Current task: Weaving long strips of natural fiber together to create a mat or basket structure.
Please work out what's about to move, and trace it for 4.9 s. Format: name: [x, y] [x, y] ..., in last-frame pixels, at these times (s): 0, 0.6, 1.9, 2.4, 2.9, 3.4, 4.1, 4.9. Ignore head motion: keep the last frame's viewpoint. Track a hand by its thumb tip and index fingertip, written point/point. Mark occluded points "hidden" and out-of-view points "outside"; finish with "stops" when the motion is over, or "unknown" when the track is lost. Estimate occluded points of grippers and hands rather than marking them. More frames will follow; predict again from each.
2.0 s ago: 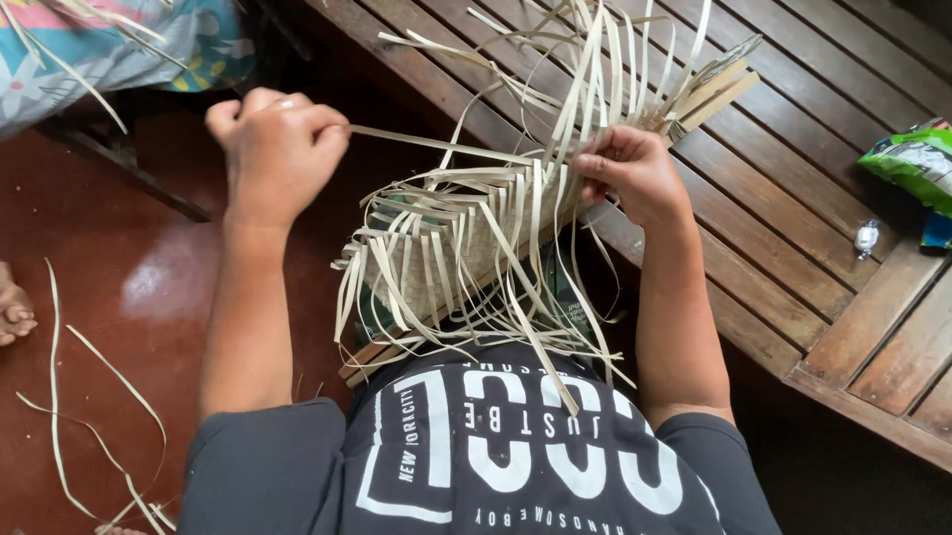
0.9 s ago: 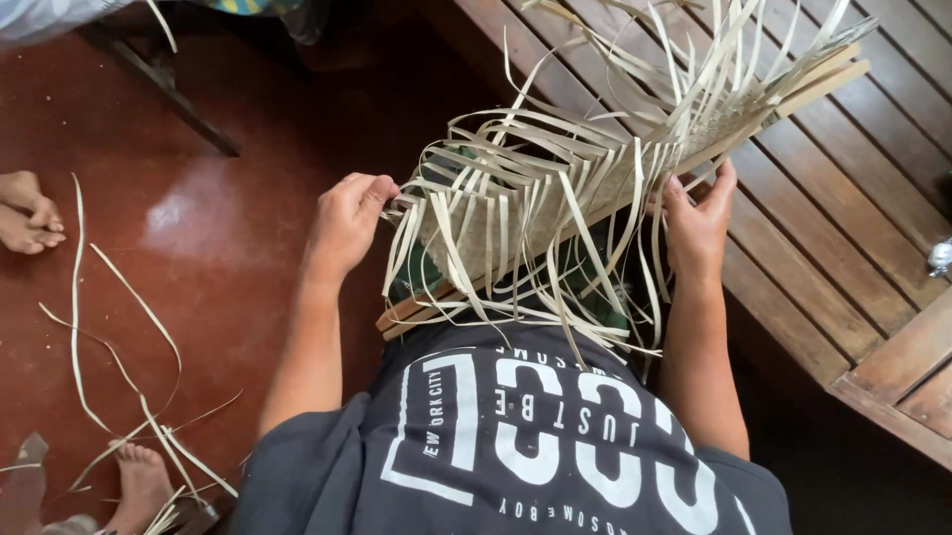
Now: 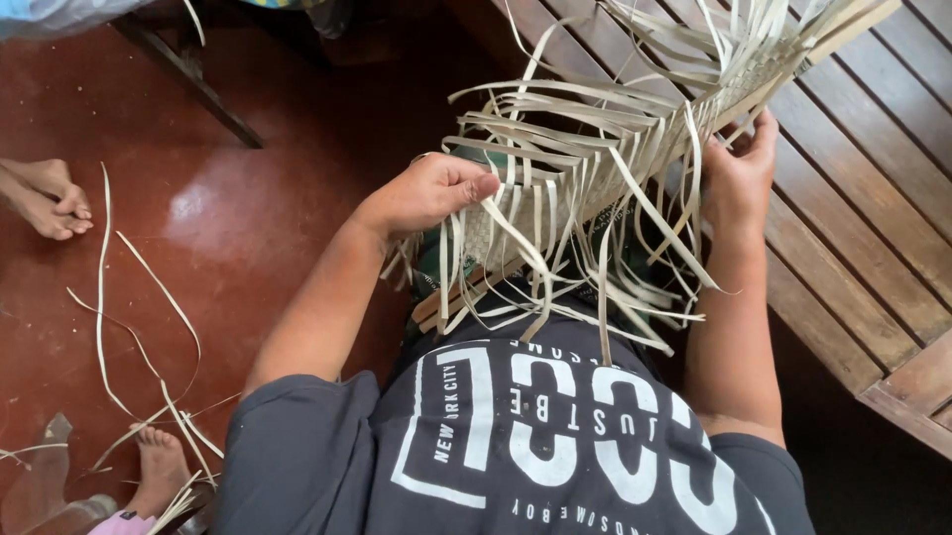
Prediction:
left hand: [499, 181]/[457, 205] [507, 202]/[512, 195] [477, 177]/[491, 47] [505, 185]/[468, 99] [379, 107]/[383, 111] [504, 203]/[485, 193] [514, 205]/[523, 199] [284, 111]/[234, 87]
right hand: [704, 138]/[744, 102] [555, 205]/[549, 205] [506, 210]/[516, 206] [596, 193]/[594, 170] [585, 300]/[576, 285] [545, 204]/[535, 186] [534, 195]/[537, 199] [546, 216]/[540, 205]

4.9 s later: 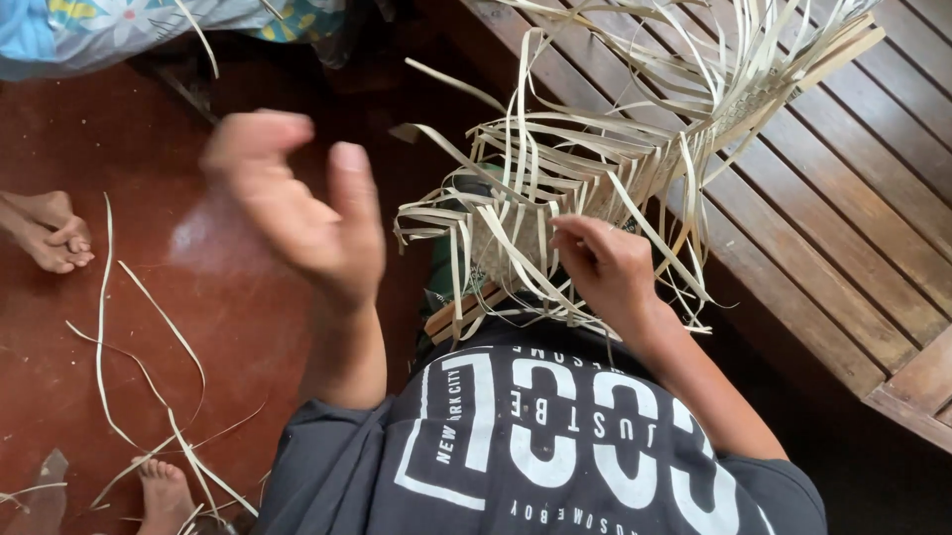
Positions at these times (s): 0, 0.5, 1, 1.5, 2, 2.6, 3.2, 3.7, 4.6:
partly woven fiber mat with wooden edge slats: [637, 178] [641, 179] [637, 177] [632, 190] [633, 183] [640, 185] [642, 168] [633, 169] [630, 158]
left hand: [338, 148]/[292, 128] [533, 202]/[501, 165] [541, 211]/[531, 129] [541, 209]/[547, 130] [560, 230]/[612, 150] [636, 208]/[664, 196] [625, 68]/[621, 63] [570, 86]/[549, 86] [483, 200]/[489, 192]
right hand: [561, 234]/[556, 225] [566, 309]/[557, 267] [553, 318]/[557, 254] [529, 324]/[567, 253] [554, 312]/[600, 246] [681, 213]/[657, 179] [710, 188]/[708, 169] [559, 162]/[555, 139] [734, 190]/[723, 177]

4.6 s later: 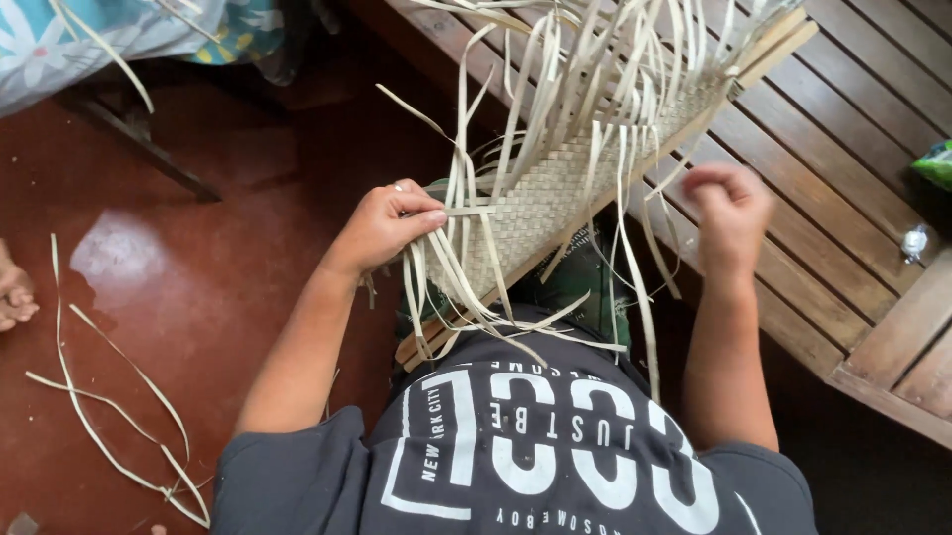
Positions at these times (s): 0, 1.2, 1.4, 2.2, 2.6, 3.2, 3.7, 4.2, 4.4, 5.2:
left hand: [444, 225]/[449, 215] [486, 227]/[490, 230] [482, 224]/[484, 229] [497, 233]/[485, 247] [487, 237]/[488, 251] [505, 238]/[502, 249] [503, 253]/[500, 265] [494, 254]/[487, 265] [480, 273]/[471, 283] [468, 278]/[460, 292]
right hand: [692, 192]/[680, 180] [691, 220]/[682, 202] [638, 195]/[627, 192] [523, 233]/[521, 245] [513, 220]/[518, 212] [521, 212]/[540, 215] [522, 302]/[530, 301] [561, 220]/[552, 224] [540, 226]/[540, 231] [508, 268]/[494, 269]

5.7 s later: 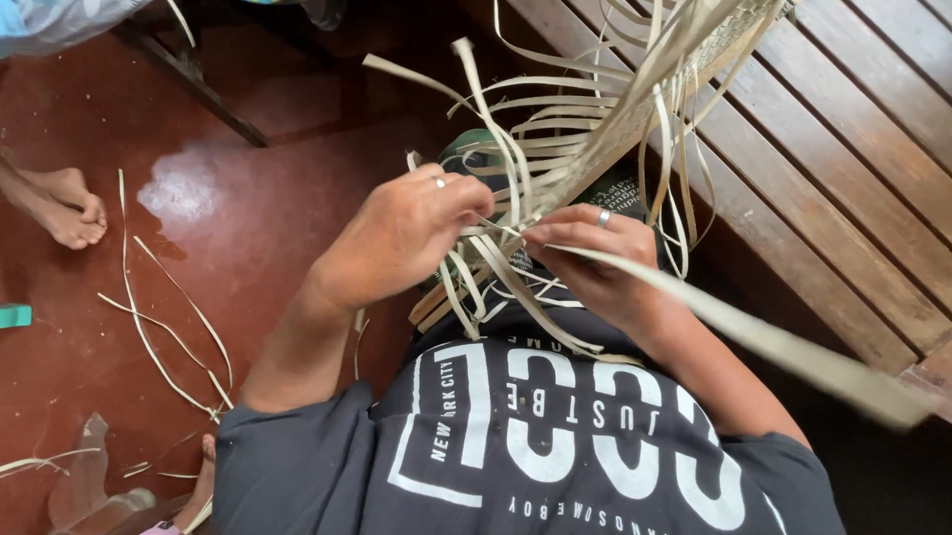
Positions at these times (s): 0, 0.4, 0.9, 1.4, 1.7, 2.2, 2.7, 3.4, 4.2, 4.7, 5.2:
left hand: [472, 214]/[487, 220] [502, 220]/[488, 217] [519, 224]/[499, 237] [500, 211]/[503, 216] [506, 226]/[509, 222] [506, 221]/[508, 227] [508, 221]/[507, 226] [508, 212]/[515, 211] [513, 208]/[512, 215] [507, 208]/[518, 202] [514, 206]/[522, 194]
right hand: [524, 242]/[523, 239] [508, 264]/[496, 262] [524, 240]/[516, 241] [521, 223]/[521, 200] [520, 204]/[531, 201] [567, 232]/[571, 234] [532, 222]/[530, 222] [551, 222]/[561, 222] [550, 212]/[542, 200] [531, 195]/[539, 184] [537, 190]/[552, 189]

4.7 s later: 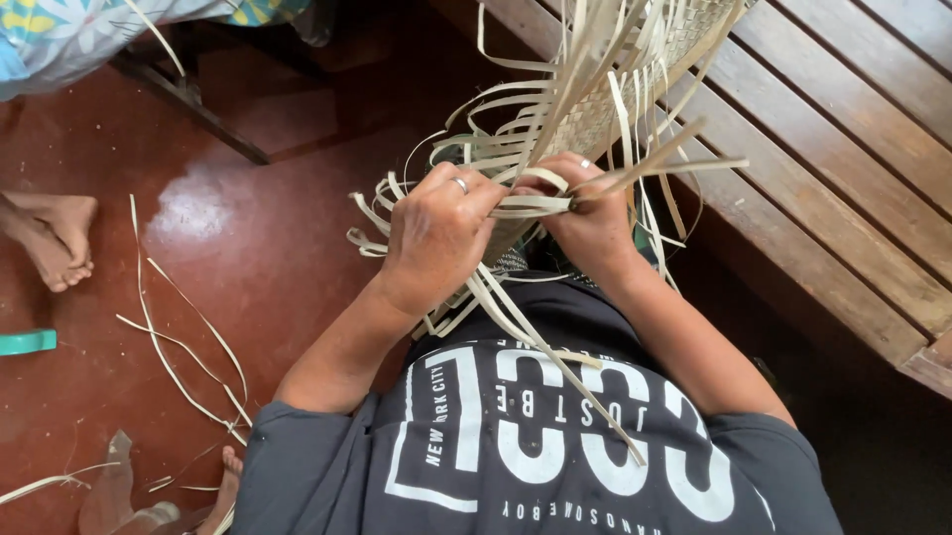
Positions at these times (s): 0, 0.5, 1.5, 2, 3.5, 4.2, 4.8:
partly woven fiber mat with wooden edge slats: [588, 126] [588, 124] [580, 134] [565, 129] [581, 115] [581, 116] [575, 111]
left hand: [488, 209]/[498, 203] [495, 207]/[502, 194] [501, 161]/[487, 166] [433, 165]/[446, 177] [478, 204]/[458, 219] [476, 213]/[468, 201] [459, 179]/[448, 170]
right hand: [510, 194]/[519, 183] [515, 189]/[530, 188] [457, 311]/[455, 300] [480, 200]/[487, 113] [489, 163]/[515, 172] [450, 207]/[446, 212] [501, 168]/[494, 166]

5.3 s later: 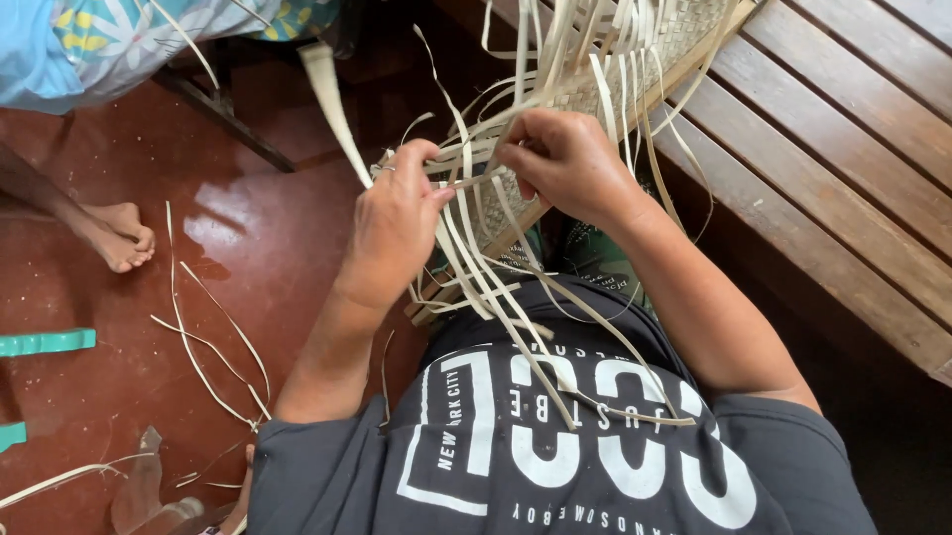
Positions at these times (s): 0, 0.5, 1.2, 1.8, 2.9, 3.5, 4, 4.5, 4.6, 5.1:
partly woven fiber mat with wooden edge slats: [573, 119] [562, 131] [568, 133] [575, 127] [573, 129] [567, 132] [566, 131] [570, 130] [572, 127] [570, 138]
left hand: [448, 188]/[435, 152] [438, 193]/[435, 193] [450, 214]/[450, 216] [460, 224]/[452, 225] [446, 231]/[439, 230] [431, 239]/[419, 241] [433, 240]/[424, 241] [456, 213]/[453, 213] [461, 223]/[457, 228] [460, 236]/[455, 241]
right hand: [506, 155]/[507, 167] [512, 205]/[504, 219] [517, 194]/[525, 169] [482, 228]/[493, 216] [480, 228]/[477, 216] [476, 234]/[476, 218] [477, 232]/[474, 219] [474, 222]/[477, 219] [470, 215]/[479, 218] [529, 219]/[526, 195]

